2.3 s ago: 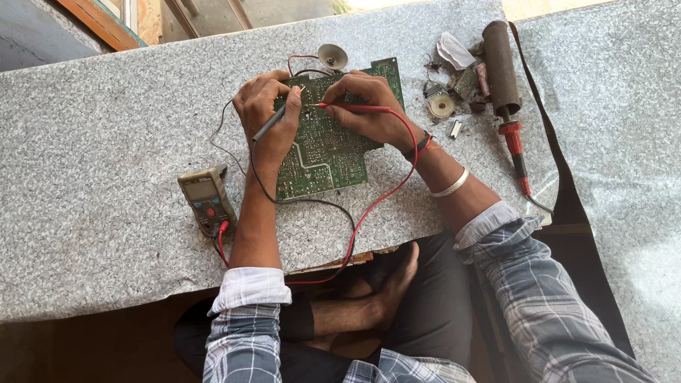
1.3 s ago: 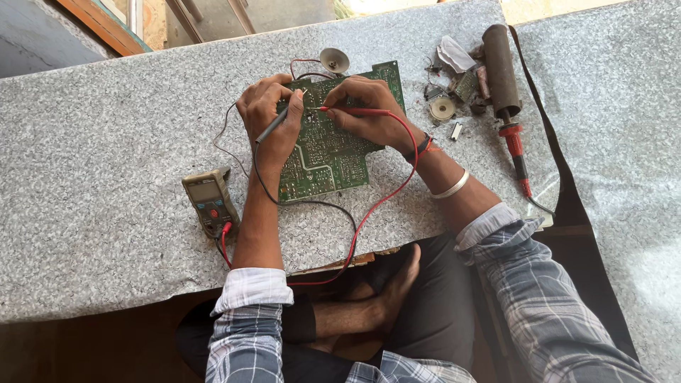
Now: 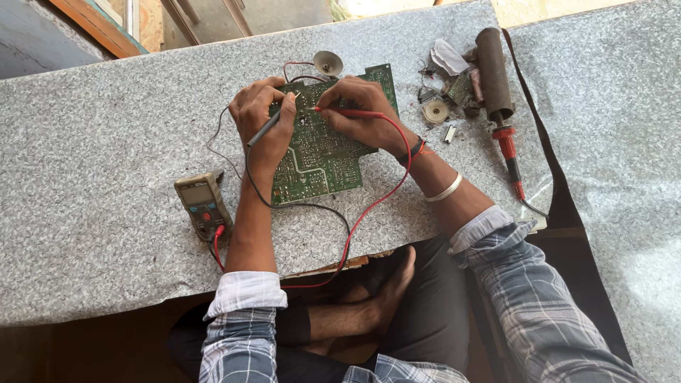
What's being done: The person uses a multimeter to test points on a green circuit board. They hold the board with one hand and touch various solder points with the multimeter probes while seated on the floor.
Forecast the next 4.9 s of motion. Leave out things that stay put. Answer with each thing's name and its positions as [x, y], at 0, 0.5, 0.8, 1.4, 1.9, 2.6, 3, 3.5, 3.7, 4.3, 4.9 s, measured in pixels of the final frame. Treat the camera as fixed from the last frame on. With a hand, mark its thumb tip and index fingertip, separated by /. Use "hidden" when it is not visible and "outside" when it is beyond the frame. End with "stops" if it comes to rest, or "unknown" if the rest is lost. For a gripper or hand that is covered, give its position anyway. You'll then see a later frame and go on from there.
red multimeter probe: [348, 112] [354, 115] [354, 114] [354, 112] [363, 105] [361, 102] [360, 102] [360, 94] [365, 102] [383, 88] [450, 38]
right hand: [323, 114]/[323, 106] [330, 115]/[329, 108] [332, 114]/[329, 108] [331, 113]/[328, 107] [340, 100]/[337, 98] [337, 100]/[334, 96] [337, 99]/[334, 95] [336, 90]/[336, 86] [338, 100]/[337, 97] [359, 78]/[353, 76] [444, 20]/[434, 14]

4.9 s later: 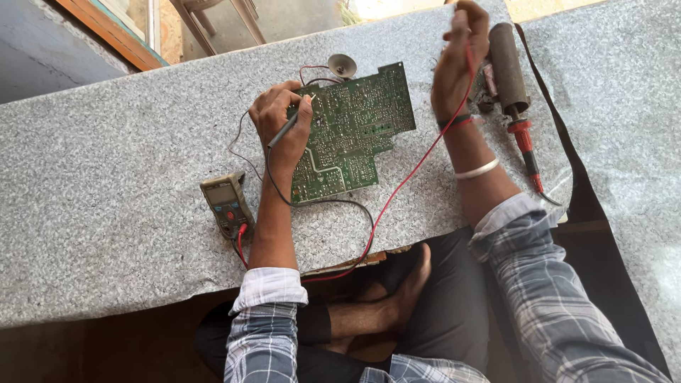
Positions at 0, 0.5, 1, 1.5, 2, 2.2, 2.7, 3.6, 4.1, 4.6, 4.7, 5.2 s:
red multimeter probe: [464, 34] [443, 56] [381, 106] [379, 107] [383, 98] [391, 95] [387, 99] [384, 101] [383, 101] [379, 104] [375, 105] [374, 107]
left hand: [310, 98]/[305, 106] [308, 100]/[303, 107] [311, 102]/[305, 106] [313, 103]/[307, 106] [314, 102]/[308, 105] [312, 102]/[307, 106] [313, 103]/[307, 106] [313, 103]/[306, 107] [316, 105]/[309, 108] [321, 114]/[313, 113] stops
right hand: [457, 16]/[447, 11] [416, 33]/[404, 31] [357, 99]/[351, 98] [354, 107]/[348, 104] [350, 88]/[345, 93] [362, 76]/[345, 77] [358, 83]/[343, 95] [353, 86]/[342, 102] [354, 86]/[343, 102] [345, 98]/[341, 96] [340, 102]/[340, 97] [337, 105]/[337, 97]

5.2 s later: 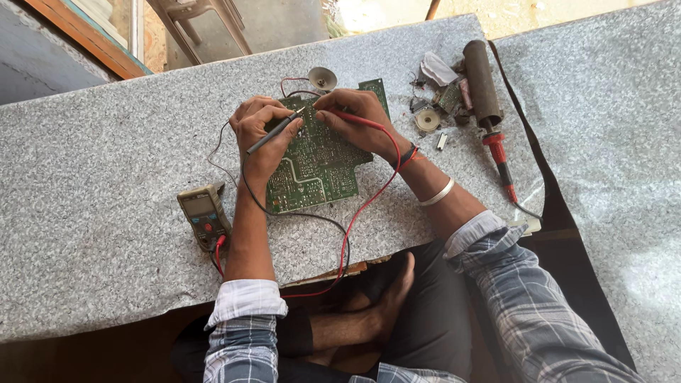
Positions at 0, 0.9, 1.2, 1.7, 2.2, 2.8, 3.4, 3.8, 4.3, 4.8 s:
red multimeter probe: [353, 118] [367, 101] [351, 117] [352, 120] [350, 121] [357, 126] [348, 118] [347, 119] [348, 121] [356, 113]
dark grey multimeter probe: [272, 133] [280, 133] [289, 137] [281, 135] [282, 134] [277, 135] [272, 130] [270, 132] stops
left hand: [303, 123]/[294, 117] [308, 118]/[295, 115] [312, 123]/[302, 109] [315, 125]/[305, 113] [313, 124]/[305, 116] [302, 117]/[295, 113] [295, 115]/[288, 111] [293, 118]/[288, 119] stops
right hand: [317, 116]/[318, 108] [335, 90]/[329, 79] [321, 111]/[317, 103] [323, 119]/[318, 109] [323, 121]/[318, 109] [324, 113]/[317, 104] [326, 122]/[326, 109] [326, 127]/[325, 115] [325, 128]/[327, 119] [332, 114]/[339, 111]

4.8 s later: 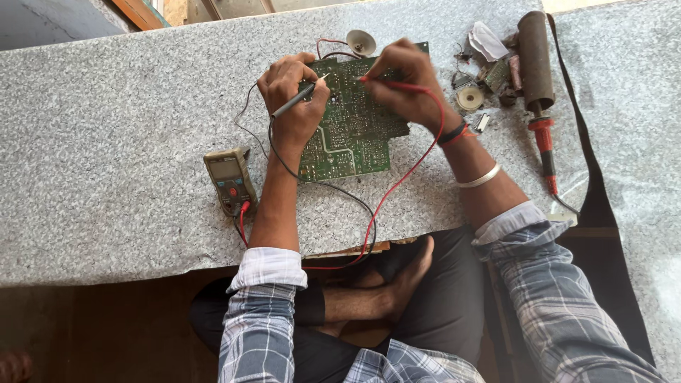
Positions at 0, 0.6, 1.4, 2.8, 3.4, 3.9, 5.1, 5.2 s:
red multimeter probe: [395, 84] [418, 70] [442, 56] [423, 66] [422, 65] [439, 53] [467, 47] [467, 47]
dark grey multimeter probe: [297, 99] [298, 99] [296, 100] [295, 100] [294, 101] [293, 100] [281, 100] [282, 100]
left hand: [321, 84]/[315, 84] [322, 84]/[315, 86] [322, 84]/[316, 86] [320, 85]/[315, 88] [319, 84]/[315, 87] [319, 84]/[315, 86] [303, 82]/[298, 86] [305, 82]/[300, 86]
right hand: [369, 84]/[376, 81] [393, 67]/[397, 65] [419, 58]/[412, 61] [396, 74]/[401, 73] [396, 71]/[398, 67] [412, 52]/[411, 54] [424, 38]/[412, 41] [426, 40]/[415, 43]

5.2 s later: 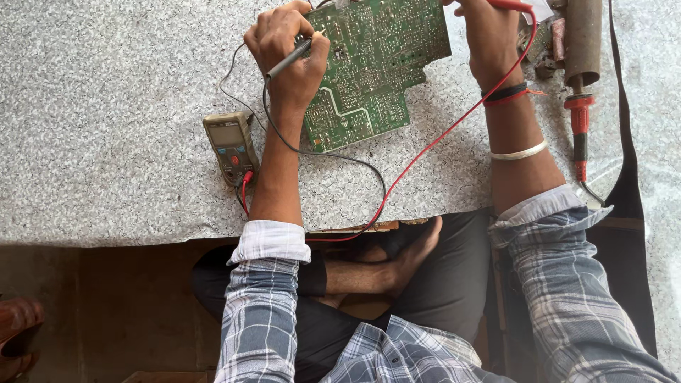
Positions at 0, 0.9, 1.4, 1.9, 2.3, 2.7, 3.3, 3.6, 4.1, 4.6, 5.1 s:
red multimeter probe: [507, 4] [461, 15] [459, 15] [448, 11] [456, 10] [456, 13] [427, 37] [412, 59] [407, 50] [399, 39] [397, 41]
right hand: outside outside/[431, 3] outside outside outside outside [397, 23]/[401, 19] [379, 60]/[382, 52] [376, 50]/[384, 45] [383, 42]/[377, 30] [392, 40]/[375, 30]

